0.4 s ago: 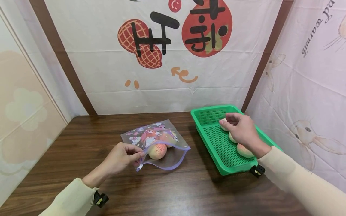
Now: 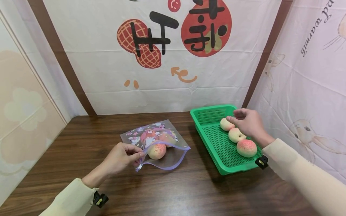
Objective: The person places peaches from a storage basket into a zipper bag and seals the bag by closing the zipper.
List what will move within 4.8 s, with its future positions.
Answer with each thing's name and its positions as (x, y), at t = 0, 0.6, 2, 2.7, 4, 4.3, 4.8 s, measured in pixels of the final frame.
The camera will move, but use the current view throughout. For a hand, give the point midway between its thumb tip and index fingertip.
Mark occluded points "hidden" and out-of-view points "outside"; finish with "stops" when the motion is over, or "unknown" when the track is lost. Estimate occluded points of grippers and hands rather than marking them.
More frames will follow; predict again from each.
pale yellow peach: (237, 135) (237, 135) (236, 136) (235, 136) (226, 123) (224, 118) (218, 119)
right hand: (222, 115) (226, 117) (229, 132) (228, 135) (220, 118) (220, 114) (214, 116)

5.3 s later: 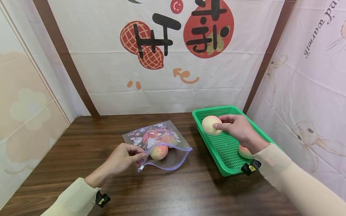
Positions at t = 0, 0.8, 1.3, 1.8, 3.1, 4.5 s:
pale yellow peach: (212, 125) (201, 135) (194, 141) (189, 148) (175, 162) (167, 161)
right hand: (207, 122) (196, 131) (190, 138) (185, 145) (170, 158) (163, 158)

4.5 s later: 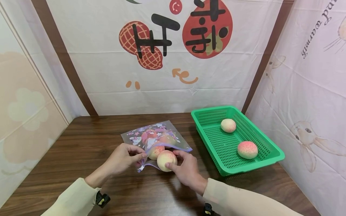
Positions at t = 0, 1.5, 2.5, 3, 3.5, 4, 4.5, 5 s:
pale yellow peach: (167, 161) (161, 151) (159, 145) stops
right hand: (162, 158) (155, 149) (156, 144) (155, 148) (157, 151) (161, 153) (167, 150) (179, 138)

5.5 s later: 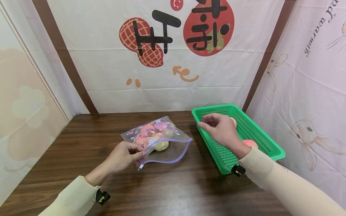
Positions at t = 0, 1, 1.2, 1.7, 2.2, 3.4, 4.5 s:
pink-topped peach: (249, 145) (249, 145) (249, 145) (249, 145) (249, 145) (248, 148) (238, 140)
right hand: (194, 122) (224, 120) (227, 122) (235, 132) (238, 138) (239, 147) (230, 139)

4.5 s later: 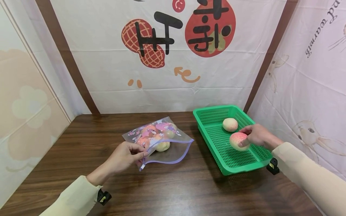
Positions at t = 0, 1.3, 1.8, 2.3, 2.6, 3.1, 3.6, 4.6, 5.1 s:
pink-topped peach: (240, 141) (226, 133) (218, 134) (211, 136) (206, 137) (197, 143) (190, 147) (176, 154) (170, 154)
right hand: (231, 140) (218, 131) (211, 132) (205, 133) (199, 135) (190, 140) (184, 145) (169, 151) (164, 152)

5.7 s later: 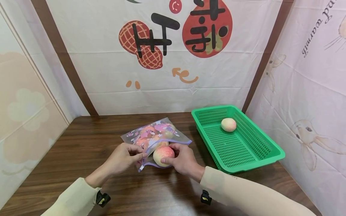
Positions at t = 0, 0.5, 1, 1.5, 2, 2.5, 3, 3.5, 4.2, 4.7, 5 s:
pink-topped peach: (164, 156) (161, 156) (159, 154) (157, 152) (157, 150) (157, 149) (159, 149) (161, 150) stops
right hand: (157, 153) (155, 152) (153, 149) (151, 148) (149, 148) (149, 147) (151, 148) (154, 149) (161, 151) (170, 144) (176, 138)

